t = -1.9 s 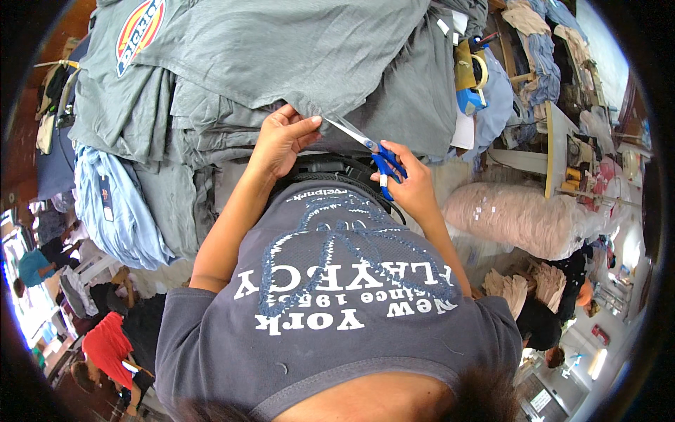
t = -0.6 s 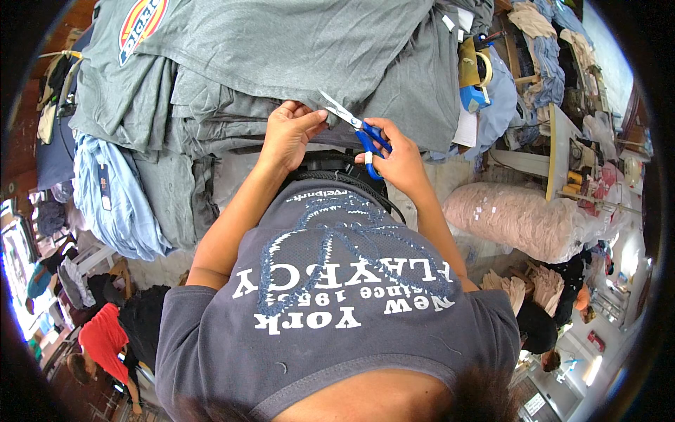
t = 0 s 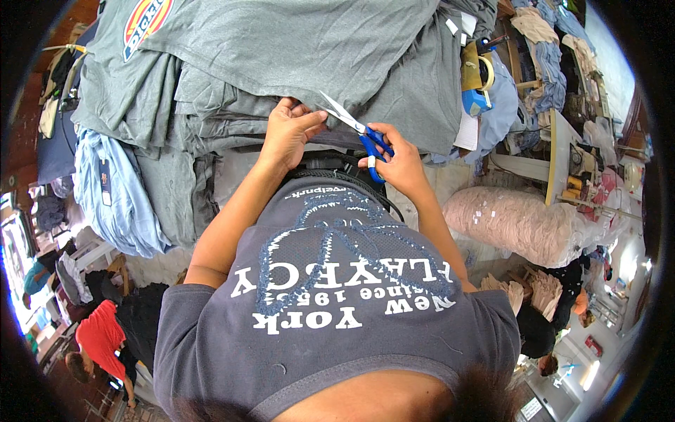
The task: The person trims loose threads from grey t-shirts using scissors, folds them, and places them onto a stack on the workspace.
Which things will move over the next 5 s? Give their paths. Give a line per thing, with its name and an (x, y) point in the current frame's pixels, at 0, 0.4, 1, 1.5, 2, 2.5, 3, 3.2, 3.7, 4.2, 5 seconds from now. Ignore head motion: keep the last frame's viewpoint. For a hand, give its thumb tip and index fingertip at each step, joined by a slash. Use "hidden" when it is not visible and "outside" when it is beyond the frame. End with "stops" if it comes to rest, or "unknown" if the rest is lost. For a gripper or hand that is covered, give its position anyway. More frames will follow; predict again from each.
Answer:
blue-handled scissors: (362, 130) (361, 128) (355, 123) (361, 128) (350, 99) (318, 102) (308, 93) (308, 92) (301, 89) (285, 78) (279, 72)
grey t-shirt: (308, 42) (309, 41) (307, 39) (304, 42) (305, 37) (304, 32) (296, 29) (296, 28) (296, 27) stops
left hand: (324, 113)/(312, 97) (327, 116)/(315, 96) (317, 108)/(306, 96) (316, 111)/(307, 98) (251, 83)/(251, 80) (267, 83)/(266, 75) (264, 82)/(263, 75) (256, 77)/(254, 70) (249, 70)/(249, 63) (252, 73)/(248, 63) (239, 64)/(235, 54)
right hand: (363, 163)/(375, 131) (360, 162)/(373, 128) (355, 157)/(366, 123) (371, 157)/(372, 129) (355, 125)/(359, 94) (324, 129)/(333, 97) (319, 122)/(324, 91) (316, 123)/(324, 91) (308, 118)/(314, 85) (291, 108)/(298, 73) (283, 102)/(294, 68)

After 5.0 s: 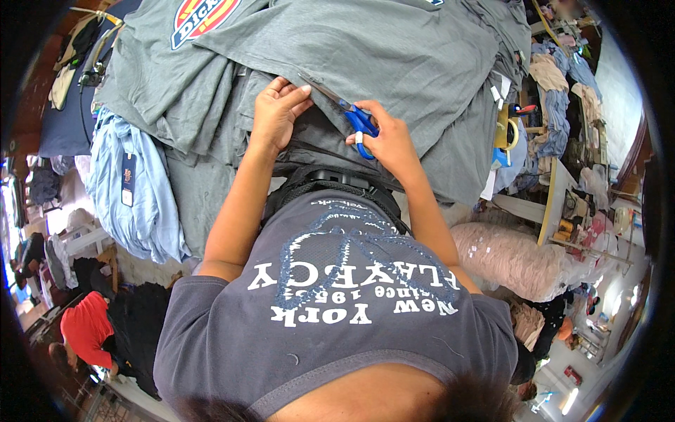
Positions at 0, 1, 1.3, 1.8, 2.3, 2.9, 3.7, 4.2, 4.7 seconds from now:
blue-handled scissors: (349, 109) (332, 92) (335, 95) (324, 83) (327, 85) (321, 80) (305, 68) stops
grey t-shirt: (374, 63) (380, 57) (379, 56) (378, 53) (380, 53) (380, 51) (379, 49) stops
left hand: (310, 89)/(304, 76) (294, 77)/(281, 59) (286, 71)/(272, 55) (292, 77)/(274, 55) (278, 65)/(259, 47) (271, 62)/(248, 46) (270, 63)/(244, 45) (259, 58)/(228, 44) (253, 55)/(226, 41)
right hand: (349, 139)/(363, 108) (334, 122)/(349, 91) (337, 126)/(349, 96) (326, 116)/(337, 81) (329, 116)/(343, 85) (323, 110)/(335, 78) (311, 100)/(322, 65) stops

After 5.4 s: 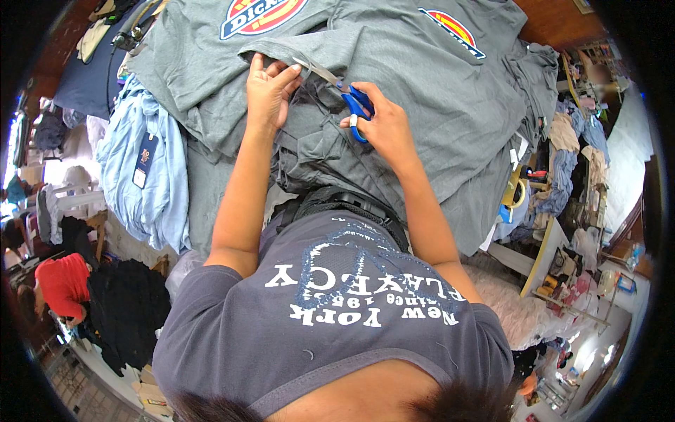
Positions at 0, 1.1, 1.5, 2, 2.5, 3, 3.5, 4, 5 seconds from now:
blue-handled scissors: (346, 90) (339, 81) (340, 84) (336, 79) (334, 78) (397, 191) (494, 271) (518, 203) (494, 184)
grey t-shirt: (424, 89) (426, 87) (426, 85) (426, 84) (426, 84) (410, 96) (427, 125) (428, 103) (429, 120)
left hand: (300, 69)/(275, 45) (296, 69)/(265, 43) (288, 63)/(266, 43) (295, 66)/(270, 44) (299, 69)/(274, 43) (261, 53)/(243, 39) (259, 72)/(263, 43) (317, 83)/(314, 67) (326, 137)/(342, 120)
right hand: (345, 121)/(360, 91) (339, 115)/(353, 80) (341, 117)/(352, 83) (336, 112)/(348, 77) (334, 109)/(347, 74) (401, 212)/(412, 187) (487, 271)/(504, 253) (512, 204)/(526, 202) (482, 182)/(503, 172)

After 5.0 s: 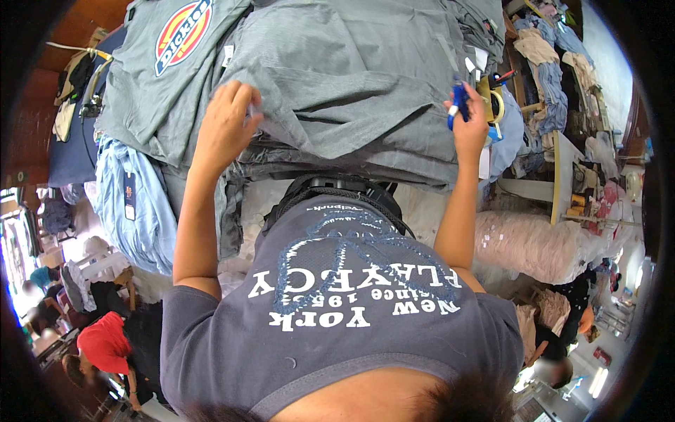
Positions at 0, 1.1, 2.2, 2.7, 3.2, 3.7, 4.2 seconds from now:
blue-handled scissors: (459, 101) hidden (397, 177) (391, 168) (393, 172) (392, 168) (386, 156)
grey t-shirt: (348, 61) (334, 42) (331, 55) (322, 60) (320, 63) (320, 60) (318, 57)
left hand: (256, 118)/(262, 97) (400, 133)/(390, 143) (364, 143)/(361, 128) (367, 148)/(365, 134) (359, 142)/(353, 121) (357, 140)/(350, 117) (356, 136)/(348, 111)
right hand: (445, 104)/(463, 85) outside (392, 201)/(408, 178) (383, 196)/(400, 170) (388, 198)/(402, 174) (388, 193)/(399, 168) (382, 184)/(396, 156)

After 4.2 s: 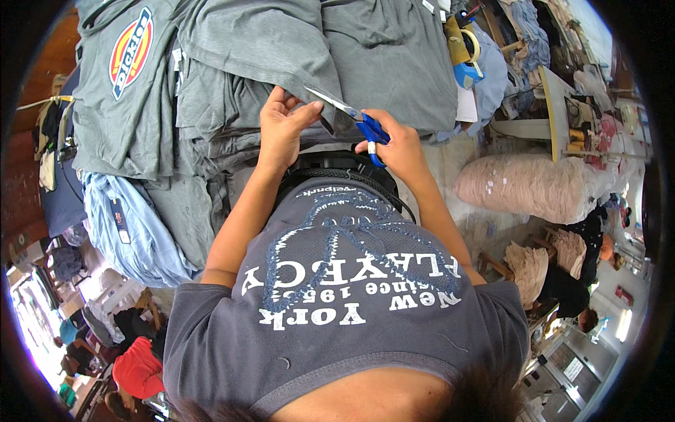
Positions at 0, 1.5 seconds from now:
blue-handled scissors: (359, 117) (339, 99)
left hand: (319, 103)/(307, 79) (297, 91)/(276, 69)
right hand: (361, 146)/(369, 114) (340, 133)/(352, 96)

